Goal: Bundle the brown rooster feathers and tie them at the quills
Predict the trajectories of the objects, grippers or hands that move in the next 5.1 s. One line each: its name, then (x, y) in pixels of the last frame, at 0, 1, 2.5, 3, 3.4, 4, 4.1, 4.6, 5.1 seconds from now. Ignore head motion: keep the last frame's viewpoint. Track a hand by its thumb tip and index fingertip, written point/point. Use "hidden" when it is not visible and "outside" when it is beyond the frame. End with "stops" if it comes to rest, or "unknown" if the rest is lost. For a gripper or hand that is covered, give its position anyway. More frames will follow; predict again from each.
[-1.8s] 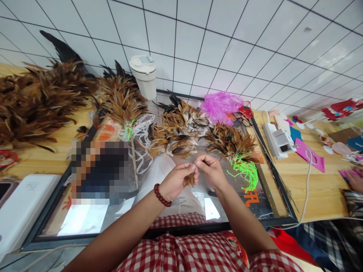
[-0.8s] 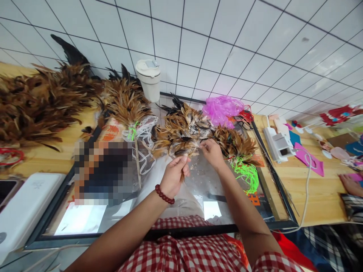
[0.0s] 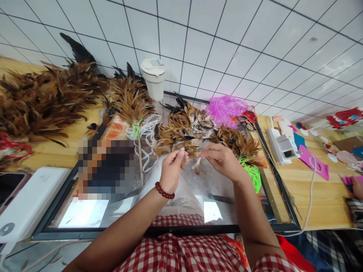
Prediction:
small bunch of brown rooster feathers: (183, 161) (182, 166) (192, 173) (192, 177) (191, 172) (187, 173) (185, 173) (182, 172) (181, 170)
left hand: (186, 151)/(187, 155) (186, 151)/(187, 153) (198, 161)/(197, 168) (199, 161)/(199, 170) (195, 159)/(197, 166) (192, 157)/(193, 163) (191, 157)/(191, 163) (185, 153)/(185, 159) (184, 152)/(184, 158)
right hand: (206, 156)/(197, 157) (203, 154)/(198, 154) (200, 157)/(198, 155) (197, 159)/(196, 163) (199, 160)/(192, 150) (201, 152)/(196, 146) (201, 150)/(197, 146) (205, 151)/(199, 151) (203, 158)/(200, 153)

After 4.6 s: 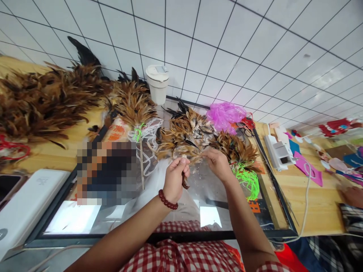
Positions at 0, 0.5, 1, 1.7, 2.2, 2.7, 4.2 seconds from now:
small bunch of brown rooster feathers: (184, 177) (183, 175) (189, 177) (192, 178) (191, 180) (192, 182) (189, 136)
left hand: (188, 158)/(188, 164) (187, 157)/(186, 162) (192, 161)/(194, 166) (197, 166)/(198, 174) (197, 165)/(197, 173) (200, 168)/(200, 175) (196, 127)/(194, 132)
right hand: (206, 156)/(200, 156) (204, 163)/(201, 158) (208, 166)/(200, 166) (202, 167)/(198, 158) (201, 168)/(197, 169) (202, 165)/(197, 160) (202, 137)/(197, 136)

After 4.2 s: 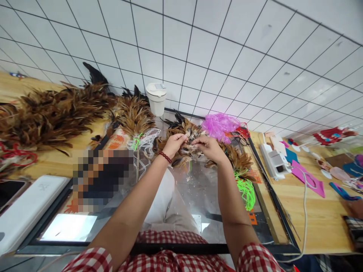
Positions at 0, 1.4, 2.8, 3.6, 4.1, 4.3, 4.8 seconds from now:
small bunch of brown rooster feathers: (184, 144) (188, 147) (157, 131) (170, 136) (179, 143) stops
left hand: (190, 136)/(189, 141) (193, 141)/(190, 147) (165, 115)/(164, 122) (176, 124)/(175, 130) (184, 134)/(184, 139) stops
right hand: (197, 145)/(192, 145) (193, 143)/(192, 143) (172, 172)/(159, 173) (203, 148)/(199, 147) (194, 155)/(193, 156) (195, 153)/(193, 154) (190, 169)/(185, 171)

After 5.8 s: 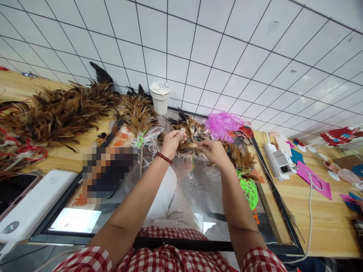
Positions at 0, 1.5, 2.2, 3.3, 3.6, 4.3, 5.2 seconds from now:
small bunch of brown rooster feathers: (182, 140) (192, 146) (195, 149) (193, 149) (191, 148) (192, 152) (187, 144)
left hand: (186, 130)/(186, 135) (197, 137)/(196, 145) (202, 142)/(198, 150) (196, 143)/(196, 147) (195, 143)/(195, 149) (198, 144)/(197, 148) (192, 137)/(191, 142)
right hand: (201, 149)/(198, 150) (201, 138)/(199, 134) (200, 141)/(199, 141) (200, 145)/(196, 146) (202, 146)/(200, 146) (202, 145)/(201, 147) (193, 159)/(188, 160)

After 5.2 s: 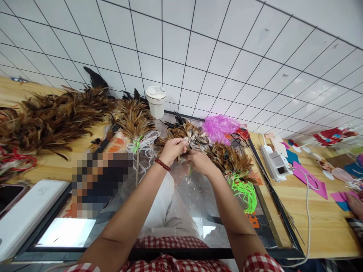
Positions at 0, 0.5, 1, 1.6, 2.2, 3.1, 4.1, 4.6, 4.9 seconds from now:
small bunch of brown rooster feathers: (184, 149) (186, 149) (187, 152) (188, 152) (191, 153) (187, 149) (190, 151) (184, 149) (184, 149)
left hand: (189, 141)/(188, 147) (192, 142)/(190, 148) (194, 142)/(192, 146) (193, 141)/(191, 146) (198, 149)/(193, 157) (192, 141)/(191, 147) (196, 142)/(196, 144) (190, 137)/(188, 143) (190, 138)/(188, 143)
right hand: (190, 163)/(186, 165) (197, 142)/(198, 143) (193, 147)/(190, 147) (193, 147)/(193, 145) (196, 147)/(194, 143) (199, 153)/(198, 155) (197, 150)/(191, 149) (205, 157)/(204, 159) (204, 158)/(202, 160)

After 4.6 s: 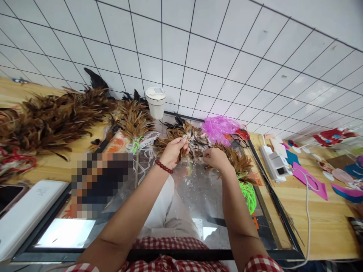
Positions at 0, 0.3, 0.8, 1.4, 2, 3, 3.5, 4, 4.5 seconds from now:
small bunch of brown rooster feathers: (183, 150) (183, 150) (189, 154) (192, 154) (190, 150) (185, 147) (183, 146) (190, 154) (191, 154)
left hand: (189, 137)/(187, 143) (189, 138)/(187, 143) (192, 145)/(192, 151) (197, 147)/(194, 154) (196, 143)/(194, 151) (190, 138)/(188, 145) (188, 138)/(186, 145) (194, 146)/(191, 153) (194, 147)/(192, 156)
right hand: (205, 158)/(204, 159) (203, 158)/(201, 160) (200, 152)/(192, 151) (199, 146)/(196, 139) (201, 148)/(191, 140) (197, 150)/(193, 150) (193, 156)/(190, 157) (197, 148)/(193, 145) (198, 147)/(195, 143)

